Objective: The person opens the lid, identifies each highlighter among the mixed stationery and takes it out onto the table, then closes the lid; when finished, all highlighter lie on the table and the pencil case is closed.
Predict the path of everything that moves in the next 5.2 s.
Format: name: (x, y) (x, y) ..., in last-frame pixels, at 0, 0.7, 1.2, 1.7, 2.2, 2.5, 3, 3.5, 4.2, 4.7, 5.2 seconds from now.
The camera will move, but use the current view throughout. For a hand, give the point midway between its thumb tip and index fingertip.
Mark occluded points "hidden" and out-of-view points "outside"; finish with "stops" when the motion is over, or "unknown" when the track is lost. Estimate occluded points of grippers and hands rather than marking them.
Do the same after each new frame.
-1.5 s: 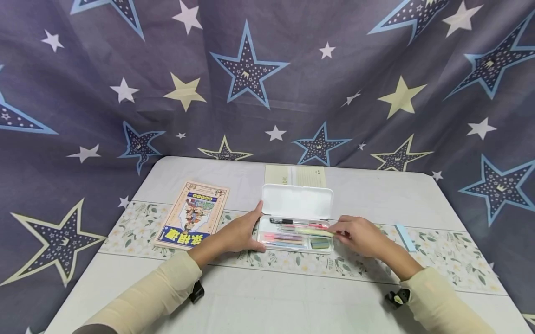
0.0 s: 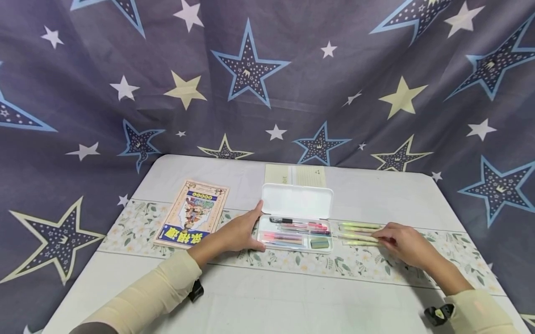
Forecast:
right hand: (368, 239) (370, 239) (357, 235) (326, 235) (306, 238) (296, 242) (293, 245) stops

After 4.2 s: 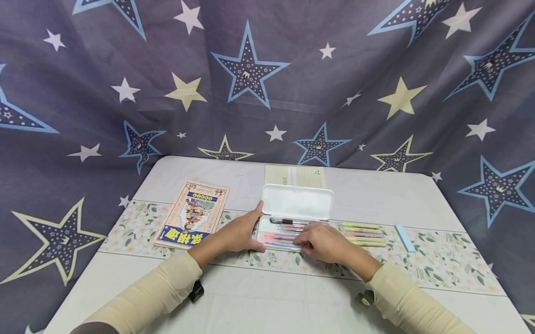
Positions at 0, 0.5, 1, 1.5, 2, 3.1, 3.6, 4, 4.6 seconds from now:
blue highlighter: (285, 244) (285, 244) (285, 244) (286, 244) (286, 243) (332, 227) (353, 219) (360, 218) (360, 221)
right hand: (292, 246) (294, 245) (294, 247) (294, 246) (294, 246) (333, 226) (356, 221) (364, 221) (364, 221)

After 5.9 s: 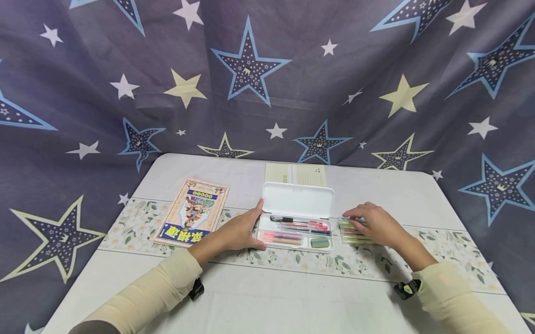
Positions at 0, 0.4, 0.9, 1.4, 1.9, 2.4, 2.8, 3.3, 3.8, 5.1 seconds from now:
orange highlighter: (282, 239) (282, 239) (282, 239) (282, 239) (282, 239) (282, 239) (283, 239) (294, 232) (307, 227) (360, 217)
right hand: (340, 218) (320, 225) (299, 233) (290, 240) (290, 242) (290, 242) (292, 241) (302, 235) (318, 228) (368, 219)

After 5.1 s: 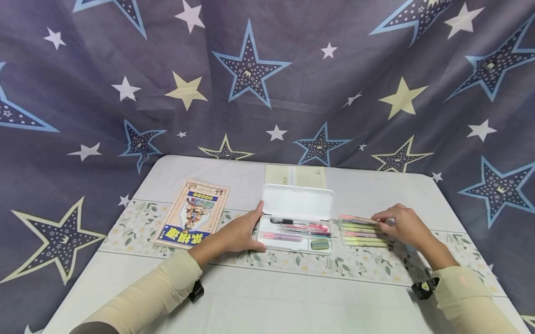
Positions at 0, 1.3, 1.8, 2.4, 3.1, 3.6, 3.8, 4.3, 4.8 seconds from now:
right hand: (368, 221) (366, 218) (365, 216) (340, 220) (308, 229) (294, 238) stops

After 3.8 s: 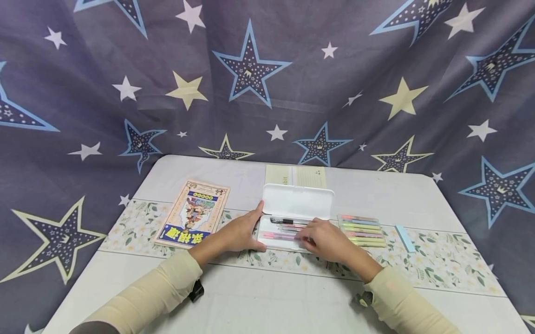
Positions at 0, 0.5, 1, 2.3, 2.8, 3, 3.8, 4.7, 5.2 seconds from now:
pink highlighter: (283, 237) (283, 237) (283, 237) (284, 241) (294, 235) (299, 233) (340, 219) (361, 214) (361, 214)
right hand: (292, 240) (292, 240) (292, 240) (291, 242) (301, 237) (307, 235) (346, 222) (367, 216) (364, 215)

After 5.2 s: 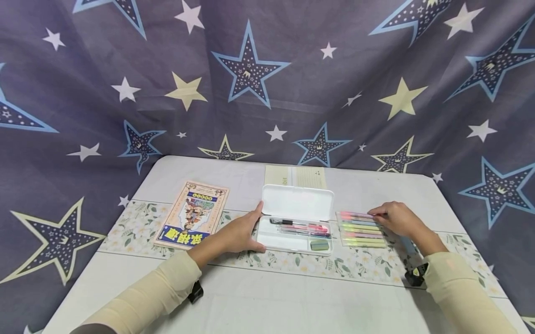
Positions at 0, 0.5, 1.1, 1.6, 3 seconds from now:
right hand: (364, 215) (364, 215) (360, 208) (336, 197) unknown

